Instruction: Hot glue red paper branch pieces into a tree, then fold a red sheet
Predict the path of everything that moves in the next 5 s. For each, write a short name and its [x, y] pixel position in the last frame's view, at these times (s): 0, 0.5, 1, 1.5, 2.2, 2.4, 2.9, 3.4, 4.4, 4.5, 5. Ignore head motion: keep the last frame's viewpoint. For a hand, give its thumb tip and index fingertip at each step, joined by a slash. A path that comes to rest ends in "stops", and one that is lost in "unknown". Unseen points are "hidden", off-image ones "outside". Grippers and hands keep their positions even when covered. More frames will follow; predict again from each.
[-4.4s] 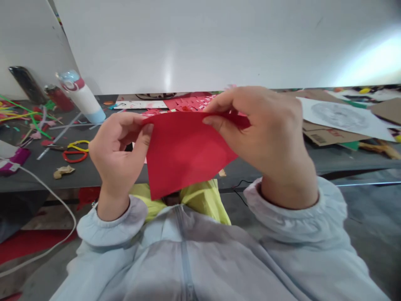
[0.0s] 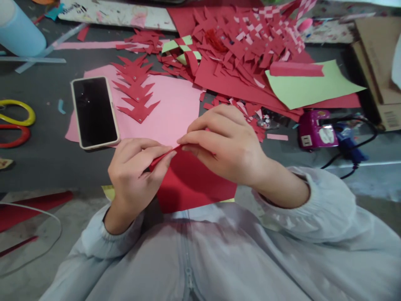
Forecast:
red paper sheet: [193, 178] [194, 181] [194, 179] [190, 170] [182, 166] [181, 168] [180, 167] [182, 168] hidden hidden [259, 175]
left hand: [171, 152]/[171, 152] [170, 155]/[175, 156] [160, 159]/[166, 158] [144, 149]/[149, 144] [137, 146]/[134, 137] [142, 144]/[142, 139] [140, 143]/[141, 138] [136, 146]/[135, 140] unknown
right hand: [188, 142]/[180, 144] [185, 143]/[180, 149] [199, 137]/[198, 143] [229, 124]/[229, 129] [217, 144]/[204, 141] [194, 160]/[175, 148] [212, 151]/[192, 136] [229, 140]/[217, 127] unknown

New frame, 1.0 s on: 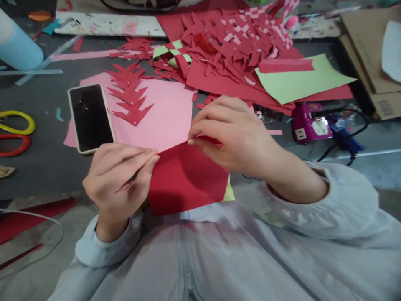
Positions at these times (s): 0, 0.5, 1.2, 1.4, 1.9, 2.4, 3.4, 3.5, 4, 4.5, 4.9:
red paper sheet: [187, 177] [183, 168] [177, 165] [176, 168] [175, 167] [178, 168] hidden hidden [238, 168] [216, 160] [218, 158]
left hand: [153, 160]/[158, 158] [137, 151]/[141, 145] [132, 148]/[128, 140] [137, 147]/[137, 142] [135, 145]/[136, 141] [131, 149]/[130, 142] unknown
right hand: [189, 136]/[190, 143] [220, 122]/[221, 127] [209, 142]/[197, 141] [190, 159]/[171, 149] [207, 150]/[187, 136] [223, 138]/[211, 127] unknown

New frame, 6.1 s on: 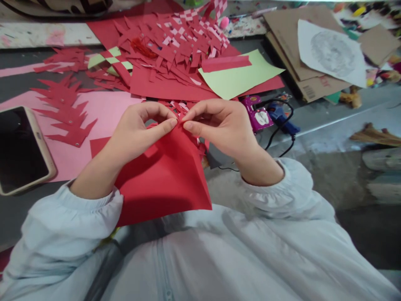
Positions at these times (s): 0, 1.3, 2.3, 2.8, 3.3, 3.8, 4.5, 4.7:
red paper sheet: [159, 176] [158, 174] [159, 173] [159, 170] [159, 169] [160, 170] [158, 168] [158, 166]
narrow red paper strip: hidden [193, 148] [195, 149] [194, 147] [195, 147] [197, 147] [196, 143] [197, 140]
left hand: [177, 122]/[175, 128] [178, 124]/[173, 127] [172, 120]/[169, 123] [172, 119]/[168, 122] [171, 116]/[165, 119] [171, 117]/[166, 119] [173, 129]/[169, 123] [170, 127]/[167, 124]
right hand: [180, 128]/[185, 124] [185, 130]/[191, 128] [188, 133]/[195, 132] [187, 135]/[192, 134] [191, 139]/[192, 134] [193, 139]/[196, 137] [193, 140]/[197, 140] [195, 139]/[201, 142]

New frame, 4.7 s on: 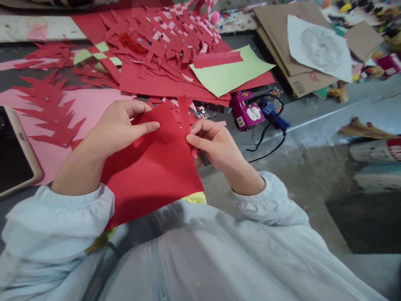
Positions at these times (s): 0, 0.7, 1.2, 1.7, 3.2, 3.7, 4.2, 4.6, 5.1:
red paper sheet: [149, 166] [149, 164] [149, 163] [149, 162] [148, 157] stops
narrow red paper strip: [188, 138] [188, 134] [191, 133] [193, 125] [192, 137] [191, 110] [206, 112] [191, 128] [201, 122]
left hand: [160, 125]/[158, 122] [162, 122]/[152, 124] [159, 119]/[149, 122] [159, 117]/[152, 117] [156, 111]/[143, 109] [152, 111]/[142, 109] [152, 109]/[142, 106] [153, 109]/[141, 106] [150, 109]/[143, 103]
right hand: [185, 137]/[192, 139] [186, 137]/[189, 137] [189, 140]/[191, 139] [189, 141]/[194, 140] [191, 143]/[192, 143] [191, 142]/[196, 141] [196, 142]/[197, 140] [192, 144]/[194, 144] [199, 142]/[204, 141]

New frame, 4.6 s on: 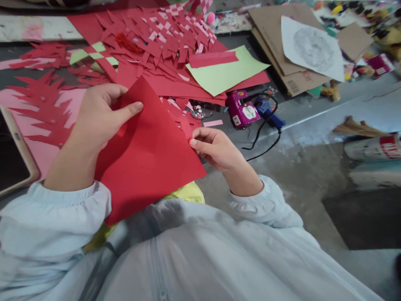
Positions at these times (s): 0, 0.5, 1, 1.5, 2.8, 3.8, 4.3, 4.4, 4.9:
narrow red paper strip: [187, 127] [197, 120] [189, 134] [194, 129] [200, 128] [203, 133] [205, 125] [204, 126] [213, 123]
left hand: [149, 108]/[137, 105] [146, 108]/[140, 103] [145, 108]/[138, 104] [143, 108]/[137, 106] [140, 104]/[133, 102] [137, 102]/[131, 99] stops
right hand: [188, 143]/[191, 142] [194, 140]/[200, 140] [191, 146]/[196, 142] [196, 145]/[201, 143] [202, 147]/[203, 146] [203, 147]/[205, 147] [204, 150]/[204, 153] [203, 150]/[204, 153] [206, 146]/[207, 148]

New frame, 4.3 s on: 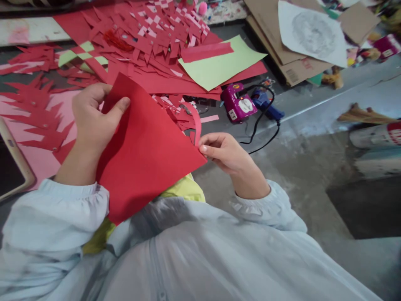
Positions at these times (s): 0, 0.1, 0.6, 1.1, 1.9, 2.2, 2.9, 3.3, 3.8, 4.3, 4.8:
red paper sheet: [140, 150] [139, 151] [139, 148] [139, 149] [137, 151] [137, 156] [134, 166] stops
narrow red paper strip: [197, 122] [196, 124] [206, 119] [201, 119] [212, 118] [215, 108] [92, 87] [78, 85] [95, 79] [109, 85] [106, 88]
left hand: [127, 103]/[121, 100] [127, 103]/[121, 100] [125, 102]/[119, 98] [125, 103]/[120, 100] [127, 99]/[120, 98] [130, 108]/[127, 100] [61, 65]/[117, 104] [79, 72]/[101, 89] [106, 88]/[113, 98] [113, 90]/[121, 100] [105, 89]/[110, 95]
right hand: [197, 149]/[198, 151] [196, 149]/[198, 151] [199, 144]/[202, 145] [200, 150]/[203, 155] [206, 144]/[209, 148] [212, 133]/[216, 137] [106, 127]/[116, 119] [116, 170]/[113, 157] [92, 101]/[104, 99] [95, 71]/[115, 74] [99, 88]/[114, 77]

